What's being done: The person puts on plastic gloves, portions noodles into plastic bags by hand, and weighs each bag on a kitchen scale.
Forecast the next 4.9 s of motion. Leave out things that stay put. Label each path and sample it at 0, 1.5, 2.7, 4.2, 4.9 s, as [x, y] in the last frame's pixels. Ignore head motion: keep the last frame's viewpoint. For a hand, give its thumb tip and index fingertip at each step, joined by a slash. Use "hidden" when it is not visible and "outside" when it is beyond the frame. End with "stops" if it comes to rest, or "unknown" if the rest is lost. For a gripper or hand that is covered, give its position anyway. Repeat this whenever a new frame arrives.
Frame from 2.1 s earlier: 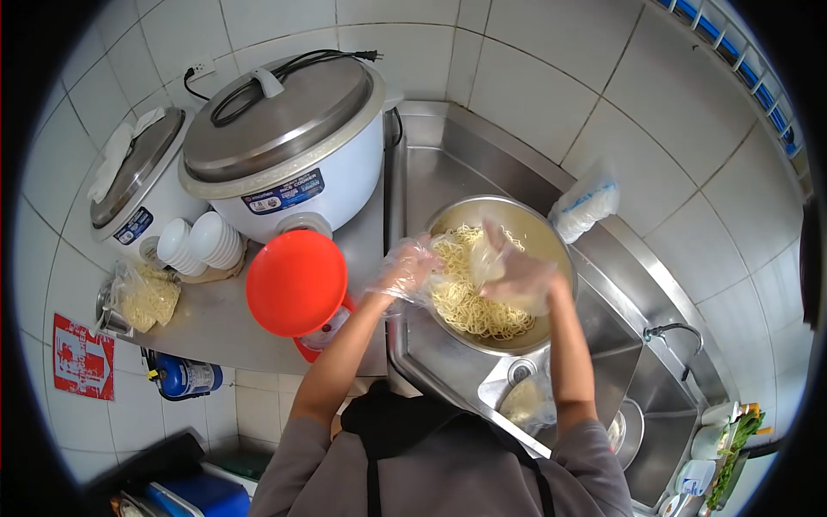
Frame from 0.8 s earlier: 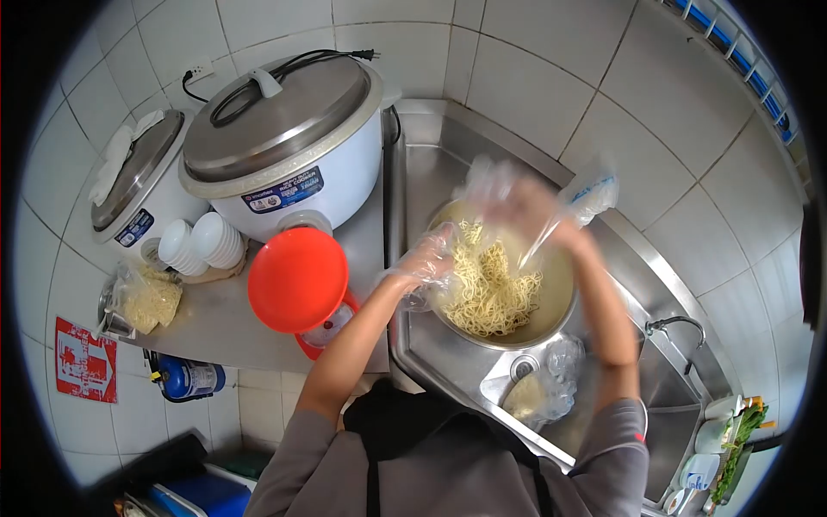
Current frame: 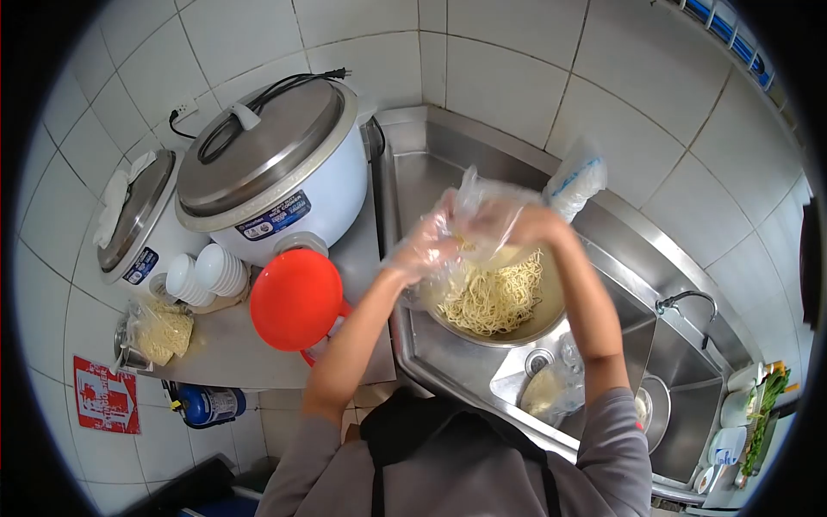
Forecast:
clear plastic noodle portion bag: [463, 252] [448, 213] [311, 225] [264, 291] [266, 303]
handful of yellow noodles: [476, 248] [474, 203] [318, 244] [273, 304] [273, 317]
left hand: [463, 243]/[465, 202] [458, 181]/[435, 138] [282, 186]/[281, 135] [220, 288]/[211, 238] [226, 294]/[222, 252]
right hand: [466, 237]/[468, 227] [525, 258]/[515, 261] [326, 157]/[319, 149] [253, 205]/[261, 186] [271, 230]/[315, 219]

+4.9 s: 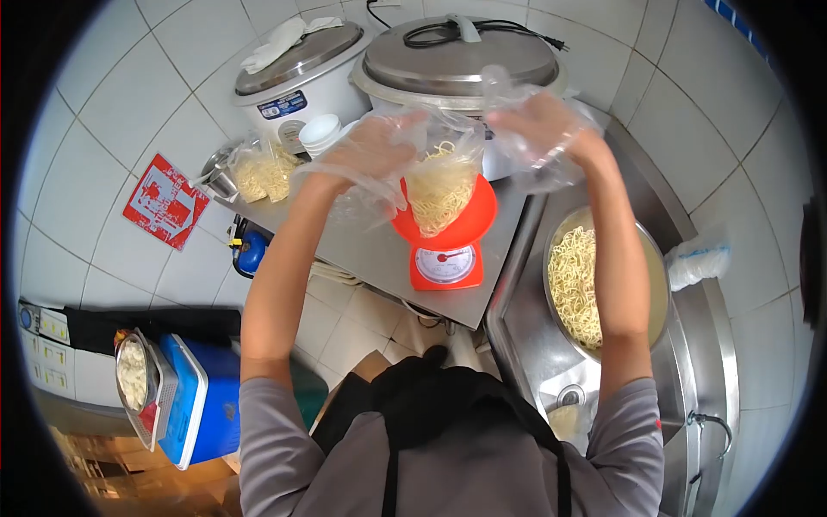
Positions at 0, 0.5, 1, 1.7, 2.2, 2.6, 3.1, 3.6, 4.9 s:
handful of yellow noodles: hidden [608, 278] [694, 232] [680, 208] [655, 255] [692, 222] [598, 318] [649, 258] [707, 217]
left hand: [409, 154]/[418, 119] [425, 145]/[415, 122] [418, 145]/[418, 126] [413, 144]/[427, 117] [414, 143]/[431, 118] [416, 140]/[431, 112] [411, 140]/[428, 109] [414, 143]/[432, 112] [414, 148]/[432, 115]
right hand: [492, 125]/[528, 143] [613, 274]/[617, 268] [747, 177]/[744, 176] [725, 162]/[734, 179] [666, 258]/[677, 242] [725, 211]/[734, 200] [594, 330]/[604, 309] [667, 263]/[667, 266] [742, 173]/[742, 165]

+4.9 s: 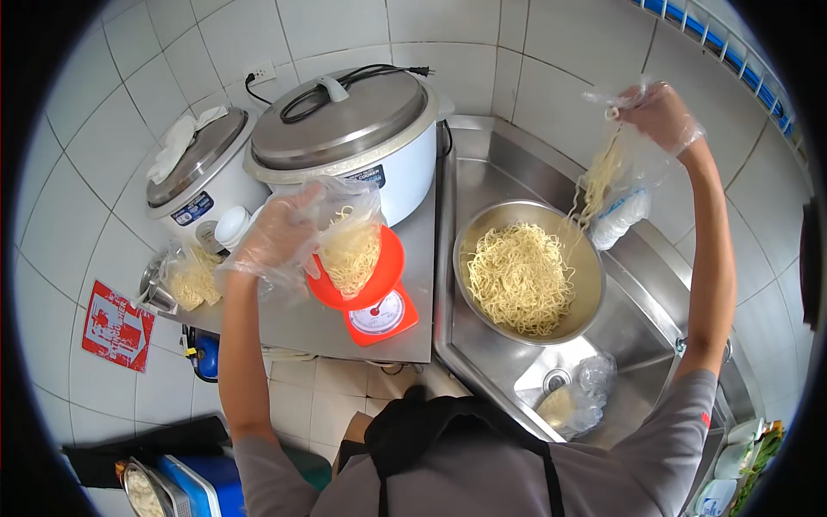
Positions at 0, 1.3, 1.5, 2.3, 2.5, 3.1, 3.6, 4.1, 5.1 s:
handful of yellow noodles: hidden hidden [521, 253] [601, 213] [602, 212] [589, 128] [504, 83] [483, 70] [592, 134]
left hand: [307, 226]/[315, 190] [310, 230]/[314, 178] [314, 228]/[321, 183] [305, 211]/[299, 178] [303, 206]/[297, 174] [300, 208]/[299, 177] [313, 208]/[310, 186] [489, 155]/[480, 136] [576, 233]/[563, 161]
right hand: [620, 120]/[618, 112] [398, 191]/[406, 180] [522, 256]/[521, 238] [626, 186]/[627, 179] [628, 179]/[633, 176] [619, 63]/[610, 62] [664, 109]/[658, 103] [698, 141]/[693, 135] [717, 156]/[711, 147]

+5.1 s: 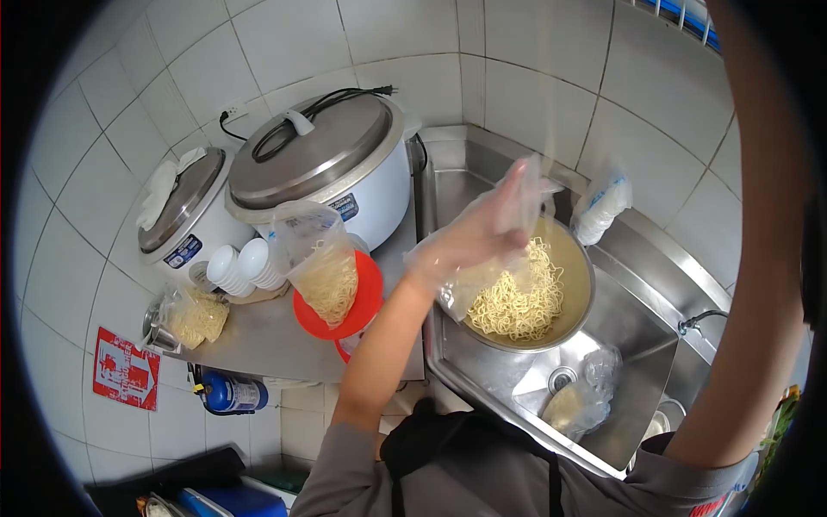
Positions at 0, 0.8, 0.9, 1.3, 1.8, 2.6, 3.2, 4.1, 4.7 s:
handful of yellow noodles: [548, 136] [292, 117] [262, 122] [242, 158] [277, 230] hidden hidden hidden hidden

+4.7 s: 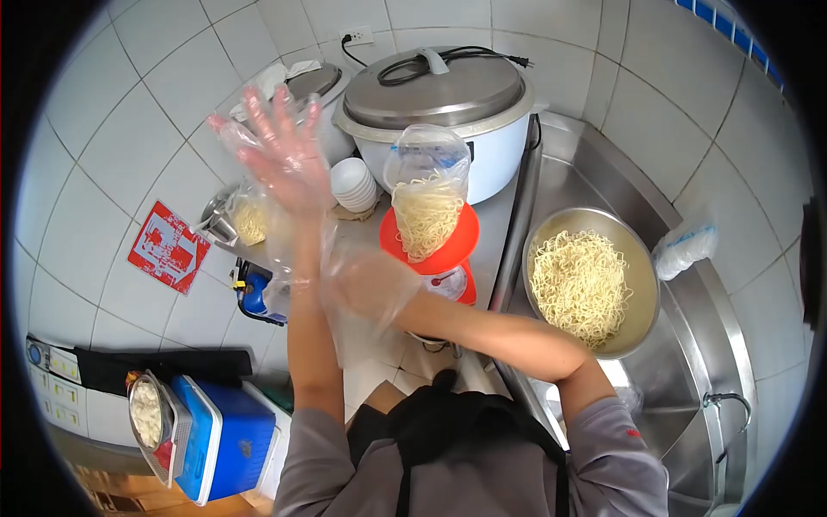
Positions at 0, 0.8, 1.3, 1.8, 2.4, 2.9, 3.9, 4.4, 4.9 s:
few long noodle strands: hidden hidden hidden hidden hidden hidden [680, 158] [573, 93] [423, 52]
left hand: [222, 154]/[228, 109] [413, 139]/[396, 132] [532, 243]/[538, 227] [475, 285]/[477, 276] [387, 207]/[394, 194] [371, 198]/[380, 180] [451, 169]/[458, 140] unknown
right hand: [333, 294]/[340, 291] [579, 98]/[522, 63] [588, 111]/[559, 84] [482, 182]/[509, 188] [412, 167]/[432, 151] [545, 174]/[556, 165] [720, 77]/[717, 86] unknown

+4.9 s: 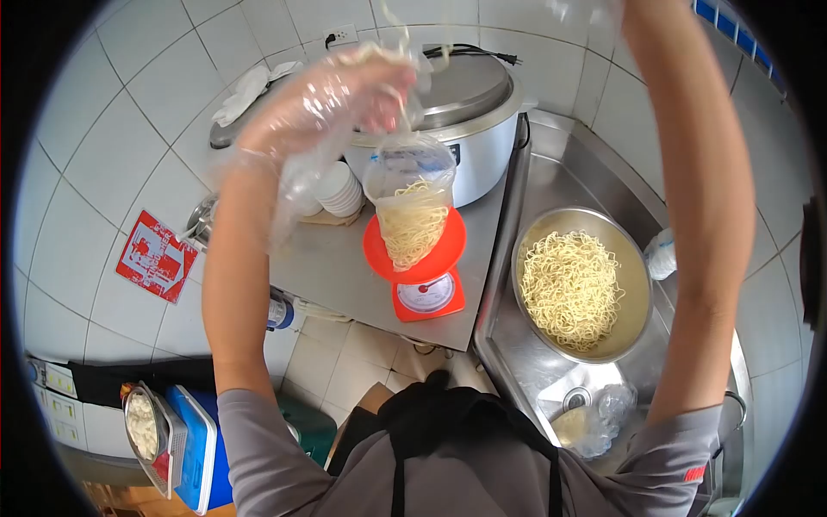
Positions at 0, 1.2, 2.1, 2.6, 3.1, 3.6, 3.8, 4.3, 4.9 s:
clear plastic noodle portion bag: [411, 207] [411, 207] [411, 207] [411, 207] [411, 207] [411, 207] [411, 207] [415, 210] [426, 218]
few long noodle strands: hidden [585, 298] [665, 173] [563, 115] [412, 74] [409, 141] [393, 94] [419, 100] hidden
left hand: [410, 89]/[409, 100] [331, 181]/[306, 128] [559, 199]/[556, 141] unknown
right hand: outside [573, 302]/[588, 285] [716, 111]/[710, 110] unknown

